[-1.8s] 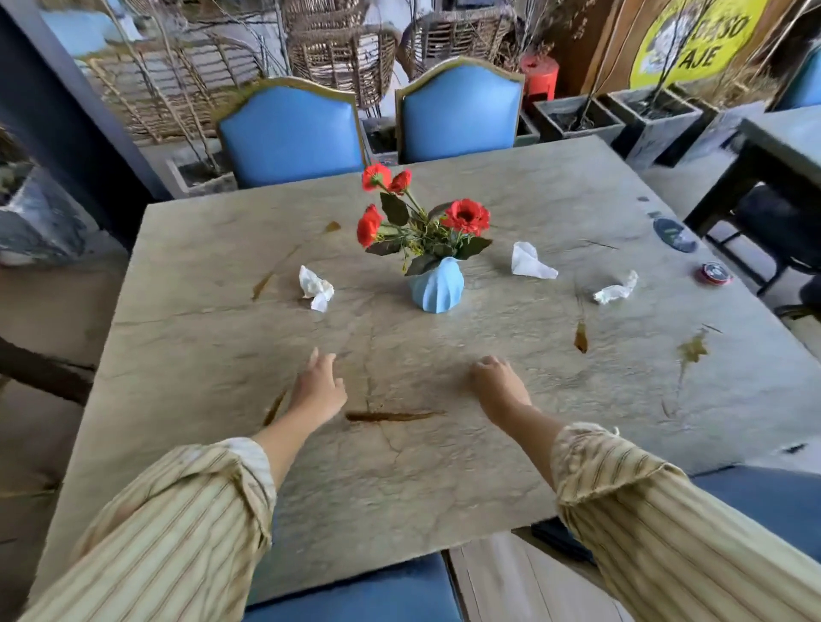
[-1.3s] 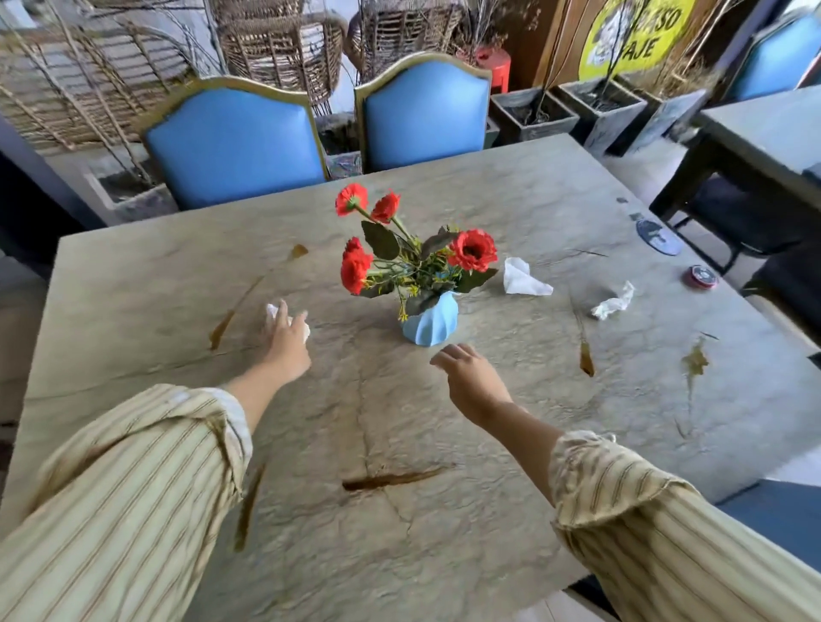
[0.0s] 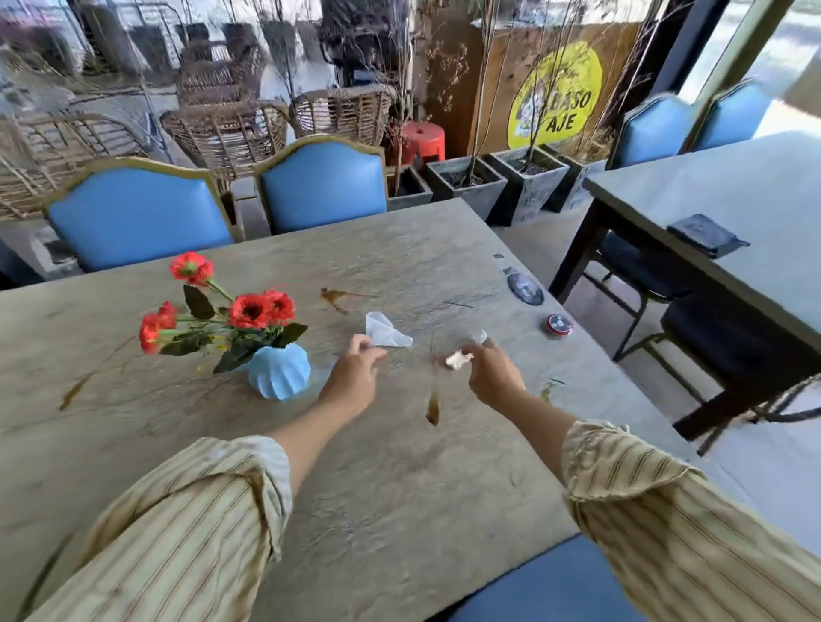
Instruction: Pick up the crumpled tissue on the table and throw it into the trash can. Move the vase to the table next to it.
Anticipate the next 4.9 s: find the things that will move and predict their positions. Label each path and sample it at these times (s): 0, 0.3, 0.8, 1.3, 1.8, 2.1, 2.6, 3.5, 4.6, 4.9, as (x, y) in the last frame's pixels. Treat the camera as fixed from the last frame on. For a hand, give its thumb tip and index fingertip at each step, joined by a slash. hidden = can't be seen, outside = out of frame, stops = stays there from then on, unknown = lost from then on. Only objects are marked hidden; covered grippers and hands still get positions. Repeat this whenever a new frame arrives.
loosely crumpled white tissue: (385, 332) (389, 331) (391, 343) (354, 374) (439, 477) (613, 501) hidden hidden hidden hidden
twisted white tissue: (462, 357) (462, 357) (448, 344) hidden hidden hidden hidden hidden hidden hidden
left hand: (371, 370)/(384, 356) (385, 349)/(389, 325) (390, 346)/(382, 346) (361, 371)/(368, 385) (499, 480)/(458, 449) (684, 504)/(656, 499) outside (670, 322)/(672, 317) (624, 307)/(617, 311) (634, 288)/(624, 284)
right hand: (482, 367)/(462, 353) (474, 352)/(473, 345) (454, 351)/(456, 351) (429, 363)/(421, 377) (532, 501)/(587, 535) (729, 513)/(810, 565) outside (720, 306)/(725, 313) (652, 294)/(648, 307) (645, 266)/(637, 275)

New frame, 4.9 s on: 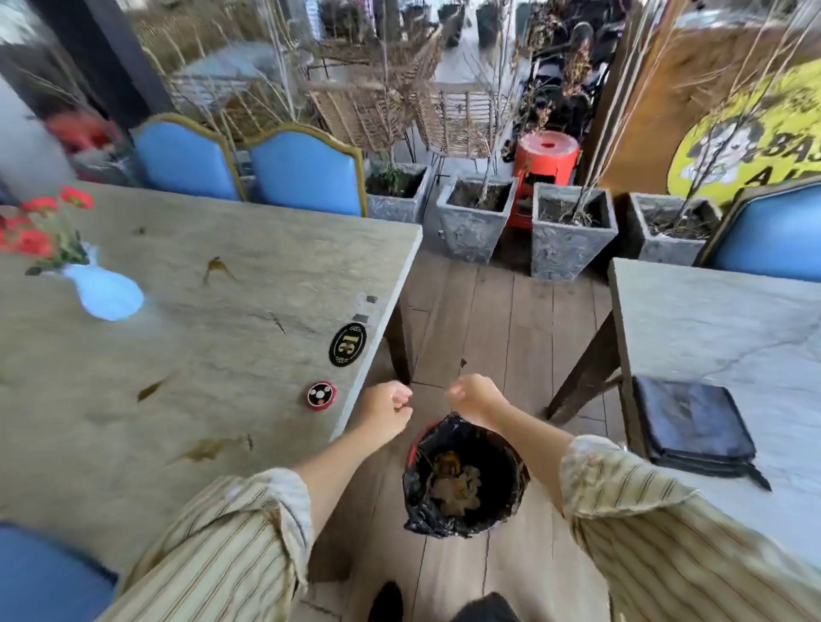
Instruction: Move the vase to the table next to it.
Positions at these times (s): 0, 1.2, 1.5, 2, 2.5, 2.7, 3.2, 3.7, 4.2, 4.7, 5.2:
blue vase with red flowers: (87, 269) (87, 269) (87, 269) (83, 272) (89, 275) (77, 269) (94, 224) (257, 254) (583, 366) (723, 319) (691, 287)
left hand: (401, 407)/(403, 396) (39, 373)/(37, 357) (22, 339)/(15, 321) (61, 332)/(49, 316) (68, 342)/(50, 323) (68, 334)/(48, 313) (103, 313)/(79, 282) (233, 353)/(213, 295) (461, 473)/(442, 381) (576, 409)/(558, 341) (613, 343)/(599, 309)
right hand: (447, 392)/(444, 398) (97, 334)/(107, 323) (77, 309)/(94, 296) (64, 310)/(107, 283) (78, 314)/(112, 278) (65, 310)/(101, 268) (77, 276)/(125, 231) (218, 328)/(281, 271) (516, 467)/(633, 411) (654, 388)/(754, 354) (653, 317)/(702, 309)

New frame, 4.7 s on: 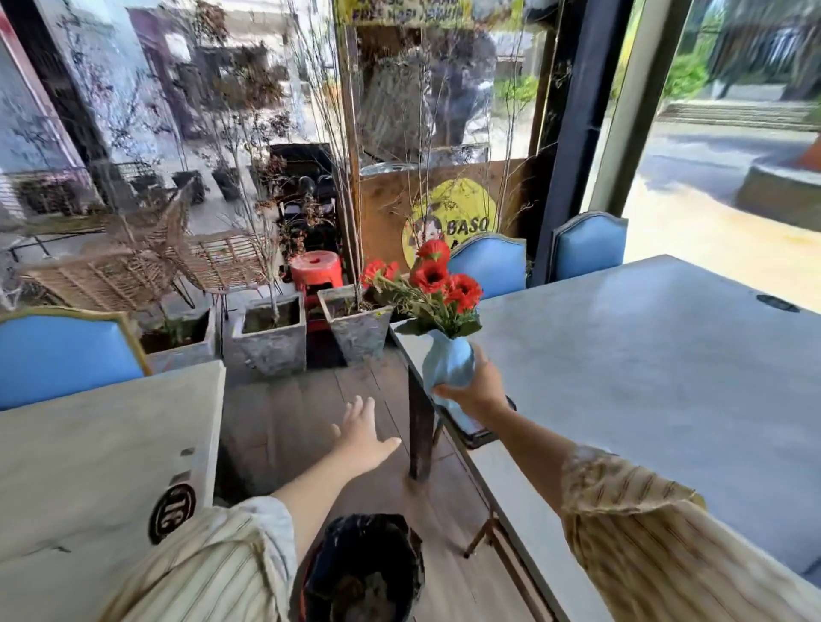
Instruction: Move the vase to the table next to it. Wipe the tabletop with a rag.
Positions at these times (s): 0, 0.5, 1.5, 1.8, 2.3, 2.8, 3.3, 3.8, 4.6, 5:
dark gray rag: (477, 428) (477, 428) (477, 428) (472, 419) (457, 446) (300, 594) outside outside outside outside
left hand: (400, 434)/(368, 394) (413, 381)/(395, 363) (446, 398)/(432, 407) (452, 414)/(444, 423) (435, 434)/(428, 430) (260, 600)/(250, 596) outside outside outside outside
right hand: (432, 389)/(467, 344) (426, 351)/(449, 334) (477, 377)/(499, 376) (484, 398)/(499, 408) (464, 423)/(473, 428) (316, 546)/(308, 538) outside outside outside outside

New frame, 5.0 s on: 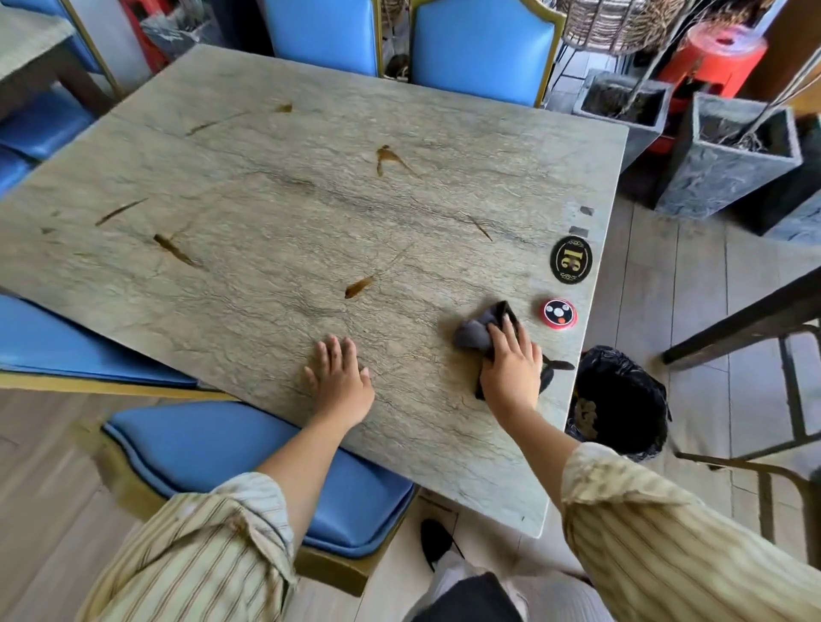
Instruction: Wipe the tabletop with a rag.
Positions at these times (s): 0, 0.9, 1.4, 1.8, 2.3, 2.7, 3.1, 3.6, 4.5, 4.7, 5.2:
dark gray rag: (498, 346) (494, 414) (496, 401) (509, 450) (480, 438) (392, 397) (420, 347) (447, 349) (419, 359) (374, 402) (422, 399)
left hand: (362, 365)/(343, 337) (384, 371)/(361, 341) (383, 369)/(357, 338) (386, 375)/(358, 342) (359, 372)/(350, 324) (308, 387)/(326, 334) (308, 374)/(325, 333) (308, 371)/(325, 333) (301, 355)/(324, 334) stops
right hand: (492, 360)/(491, 330) (496, 433)/(480, 400) (490, 420)/(485, 380) (515, 470)/(506, 433) (483, 451)/(478, 412) (389, 422)/(391, 382) (395, 369)/(410, 332) (435, 372)/(444, 336) (385, 368)/(402, 349) (355, 418)/(359, 391) (397, 405)/(410, 382)

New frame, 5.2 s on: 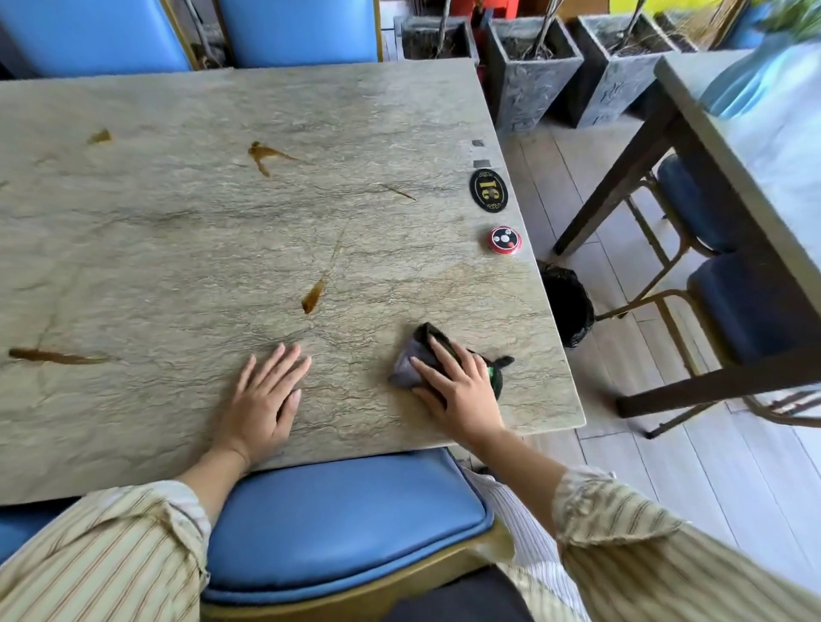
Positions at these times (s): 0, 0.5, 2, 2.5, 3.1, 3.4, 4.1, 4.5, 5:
dark gray rag: (439, 367) (501, 338) (424, 214) (405, 175) (441, 178) (363, 222) (329, 258) (371, 253) (337, 374)
left hand: (296, 391)/(306, 357) (297, 391)/(307, 358) (274, 258)/(270, 240) (274, 258)/(269, 240) (273, 257)/(270, 241) (274, 256)/(269, 240) (257, 277)/(265, 257) (223, 358)/(229, 329) (190, 396)/(188, 369)
right hand: (419, 385)/(418, 358) (466, 346)/(474, 324) (409, 222)/(416, 206) (386, 181)/(392, 166) (418, 180)/(430, 169) (345, 234)/(346, 216) (312, 266)/(314, 258) (345, 253)/(353, 243) (332, 400)/(314, 379)

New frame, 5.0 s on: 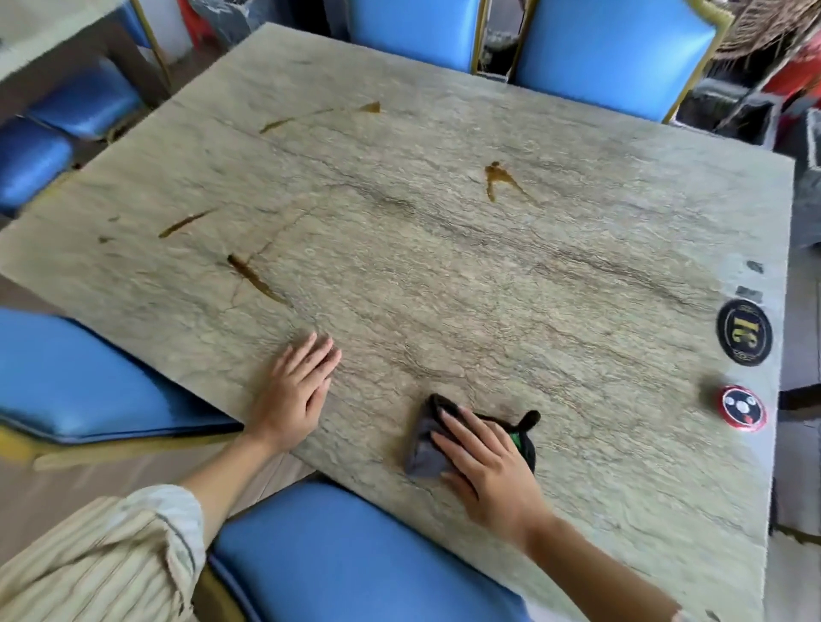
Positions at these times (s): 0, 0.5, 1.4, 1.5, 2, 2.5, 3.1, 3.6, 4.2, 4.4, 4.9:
dark gray rag: (462, 442) (409, 356) (534, 505) (581, 527) (714, 577) (712, 531) (648, 336) (695, 273) (712, 259) (722, 255) (676, 224)
left hand: (326, 376)/(336, 349) (308, 369)/(321, 341) (472, 415)/(474, 380) (505, 437)/(504, 399) (674, 562)/(639, 521) (800, 546)/(709, 492) (692, 327)/(655, 311) (726, 272)/(697, 257) (739, 256)/(718, 242) (747, 251)/(728, 237) (690, 211)/(661, 211)
right hand: (443, 467)/(436, 431) (379, 379)/(388, 352) (520, 545)/(510, 502) (581, 567)/(565, 524) (771, 583)/(711, 537) outside outside/(802, 341) outside/(814, 294) (803, 258)/(776, 231) (779, 226)/(753, 204) (726, 189)/(691, 185)

